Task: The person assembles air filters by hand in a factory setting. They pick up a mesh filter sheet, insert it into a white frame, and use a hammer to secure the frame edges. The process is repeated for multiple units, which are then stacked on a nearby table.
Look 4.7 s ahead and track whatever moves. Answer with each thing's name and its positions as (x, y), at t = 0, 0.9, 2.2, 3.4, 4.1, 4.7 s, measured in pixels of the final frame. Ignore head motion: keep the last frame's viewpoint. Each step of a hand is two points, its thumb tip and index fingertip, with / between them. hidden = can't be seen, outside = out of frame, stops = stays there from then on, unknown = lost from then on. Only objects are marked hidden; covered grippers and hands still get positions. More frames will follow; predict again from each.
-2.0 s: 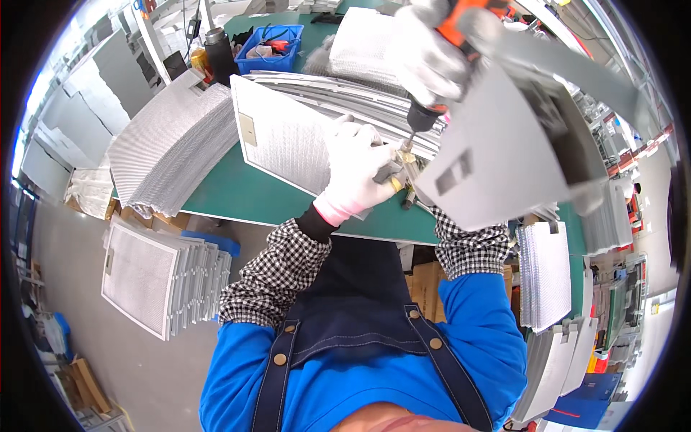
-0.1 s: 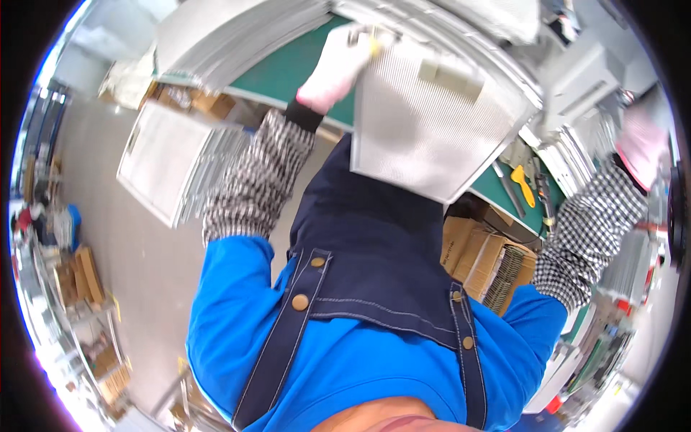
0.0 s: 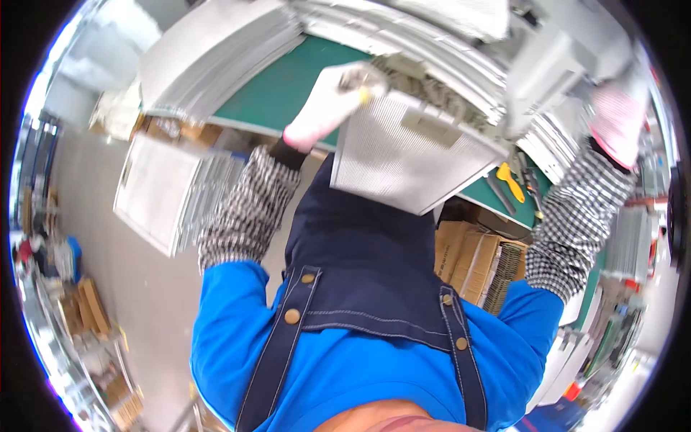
white-framed mesh filter: (408, 151) (429, 182) (286, 86) (153, 187) stops
orange electric screwdriver with gray feeder: (572, 59) (493, 31) hidden hidden outside outside
notched silver mesh sheet: (200, 49) (200, 49) (200, 49) (200, 49) (202, 19) (430, 67)
fine gray mesh sheet: hidden (557, 68) (557, 68) (557, 68) (617, 92) (461, 159)
left hand: (382, 91)/(384, 85) (421, 139)/(426, 121) (190, 77)/(203, 75) (132, 84)/(120, 82) outside outside

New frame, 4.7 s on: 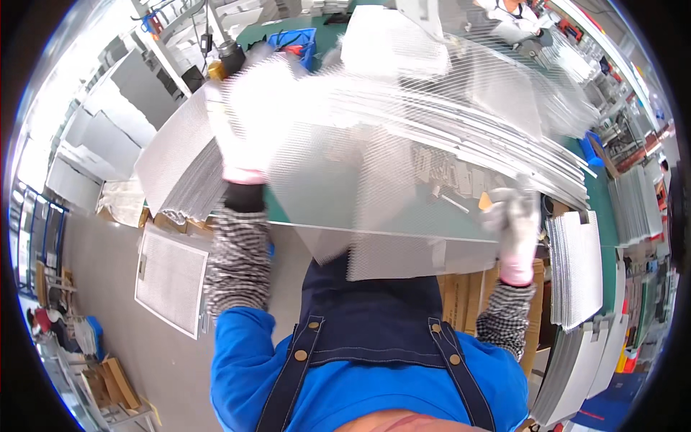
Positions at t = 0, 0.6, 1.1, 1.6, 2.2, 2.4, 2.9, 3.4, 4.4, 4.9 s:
notched silver mesh sheet: (329, 167) (382, 209) (380, 215) (380, 199) (369, 203) (373, 205) (367, 209) (373, 210) (366, 215) (391, 203)
fine gray mesh sheet: (426, 211) (391, 230) (388, 232) (383, 218) (386, 220) (388, 221) (382, 224) (390, 223) hidden hidden
corrugated silver mesh sheet: (389, 41) (389, 41) (389, 41) (394, 38) (374, 36) (373, 38) (377, 36) (365, 40) (375, 224) (380, 212)
corrugated silver mesh sheet: hidden hidden hidden hidden (343, 36) (341, 41) (347, 44) (349, 59) stops
left hand: (203, 96)/(252, 74) (315, 135)/(355, 134) (319, 141)/(354, 139) (321, 145)/(356, 141) (320, 146)/(356, 142) (324, 145)/(358, 142) (325, 144)/(360, 142) (331, 143)/(365, 142) (307, 142)/(359, 141) (315, 146)/(342, 144)
right hand: (518, 196)/(519, 175) (443, 232)/(439, 218) (440, 237)/(436, 230) (426, 44)/(444, 32) (406, 44)/(417, 31) (399, 38)/(408, 32) (384, 55)/(396, 33) (395, 45)/(406, 35) (436, 221)/(431, 212) (461, 199)/(458, 193)

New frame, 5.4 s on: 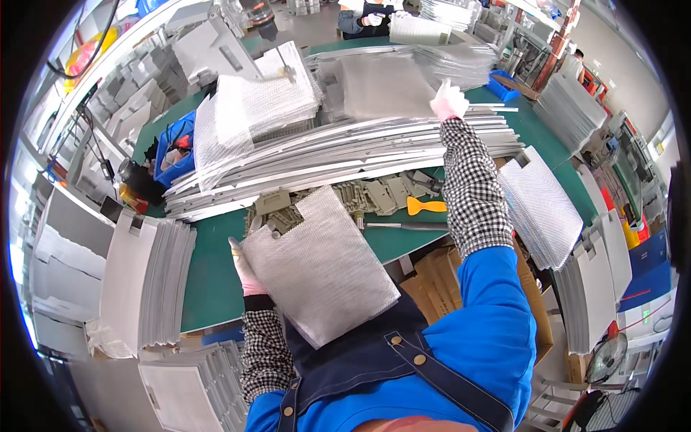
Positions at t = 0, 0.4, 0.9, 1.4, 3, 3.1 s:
fine gray mesh sheet: (389, 86) (382, 87) (361, 210) (319, 289) (309, 265) (310, 264)
left hand: (228, 238)/(259, 220) (230, 235)/(261, 217) (231, 235)/(262, 218) (224, 238)/(264, 214) (219, 237)/(233, 228) (220, 236)/(235, 227)
right hand: (428, 96)/(448, 81) (439, 94)/(455, 79) (432, 191)/(428, 177) (382, 261)/(373, 249) (568, 221)/(581, 213) (562, 216)/(575, 206)

